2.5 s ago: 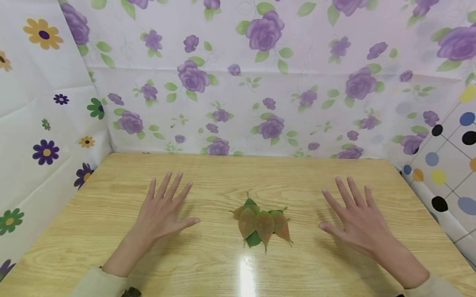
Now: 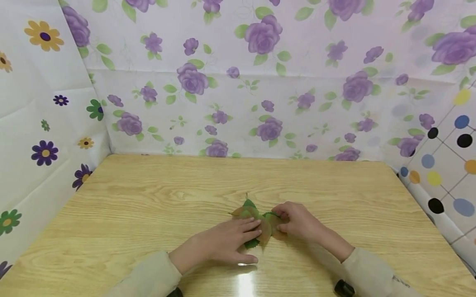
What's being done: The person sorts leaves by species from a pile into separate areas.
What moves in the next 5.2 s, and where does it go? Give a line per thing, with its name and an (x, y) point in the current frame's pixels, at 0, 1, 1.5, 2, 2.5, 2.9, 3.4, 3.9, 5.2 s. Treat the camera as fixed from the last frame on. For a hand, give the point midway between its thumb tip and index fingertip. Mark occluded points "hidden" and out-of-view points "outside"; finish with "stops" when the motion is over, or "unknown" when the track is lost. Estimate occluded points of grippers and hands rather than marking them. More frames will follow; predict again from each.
orange-green leaf: (277, 228) (279, 231) (278, 231) (278, 222) (288, 208) (308, 198) (340, 194) (343, 196) (344, 197)
right hand: (271, 218) (270, 217) (271, 218) (275, 208) (286, 196) (307, 185) (338, 182) (342, 186) (341, 189)

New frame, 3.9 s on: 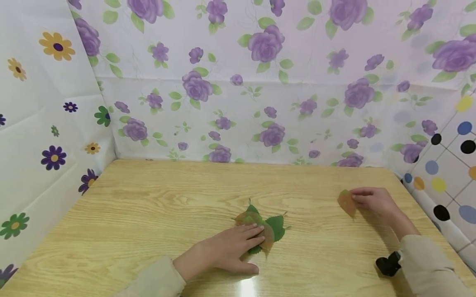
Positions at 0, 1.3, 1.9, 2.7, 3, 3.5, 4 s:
orange-green leaf: (268, 237) (265, 238) (267, 244) (264, 237) (263, 235) (270, 221) (288, 200)
left hand: (258, 249) (257, 233) (257, 234) (254, 227) (254, 224) (261, 211) (277, 194)

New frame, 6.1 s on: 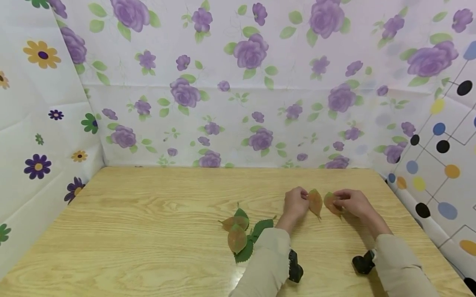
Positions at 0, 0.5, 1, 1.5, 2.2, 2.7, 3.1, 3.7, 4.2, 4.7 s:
left hand: (303, 197) (304, 196) (304, 197) (308, 198) (302, 201) (274, 201) (247, 212) (235, 216) stops
right hand: (329, 196) (328, 196) (328, 197) (328, 195) (329, 195) (329, 194) (327, 189) (258, 225) (240, 248) (241, 252)

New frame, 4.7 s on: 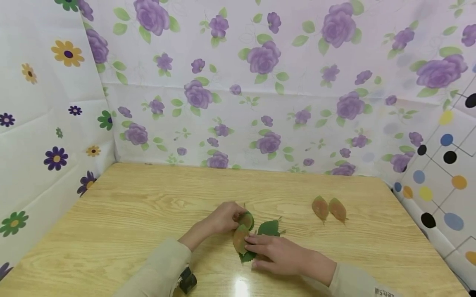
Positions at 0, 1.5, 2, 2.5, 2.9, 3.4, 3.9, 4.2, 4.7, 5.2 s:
orange-green leaf: (245, 220) (244, 210) (277, 194) (298, 193) (299, 197) (303, 192) (306, 194) (306, 196) (302, 196) (301, 197)
left hand: (240, 217) (239, 203) (268, 190) (288, 190) (290, 193) (293, 188) (296, 190) (295, 194) (292, 192) (284, 182)

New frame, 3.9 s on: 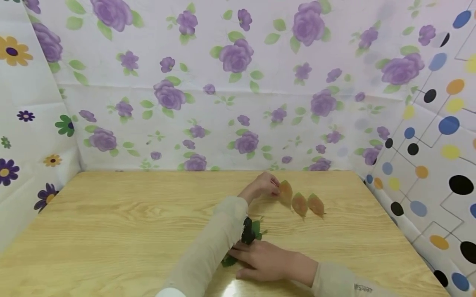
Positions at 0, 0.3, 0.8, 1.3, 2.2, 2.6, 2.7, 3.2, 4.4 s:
orange-green leaf: (221, 246) (221, 246) (221, 246) (221, 246) (218, 246) (217, 248) (218, 248) (230, 223) (263, 190)
left hand: (275, 188) (275, 193) (272, 191) (264, 181) (228, 185) (220, 192) (219, 194) (217, 200) (221, 210)
right hand: (229, 259) (229, 260) (229, 260) (227, 254) (222, 248) (220, 245) (220, 244) (231, 218) (264, 185)

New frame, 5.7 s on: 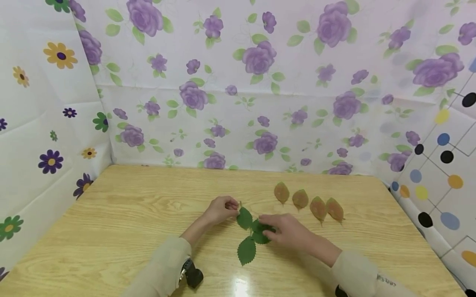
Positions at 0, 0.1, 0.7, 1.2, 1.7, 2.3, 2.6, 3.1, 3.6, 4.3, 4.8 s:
green serrated leaf: (244, 218) (244, 218) (244, 218) (245, 218) (242, 215) (233, 208) (223, 203) (194, 199) (184, 198) stops
left hand: (236, 208) (237, 208) (242, 211) (243, 211) (242, 210) (231, 201) (219, 196) (190, 194) (181, 195) stops
right hand: (258, 223) (256, 230) (257, 238) stops

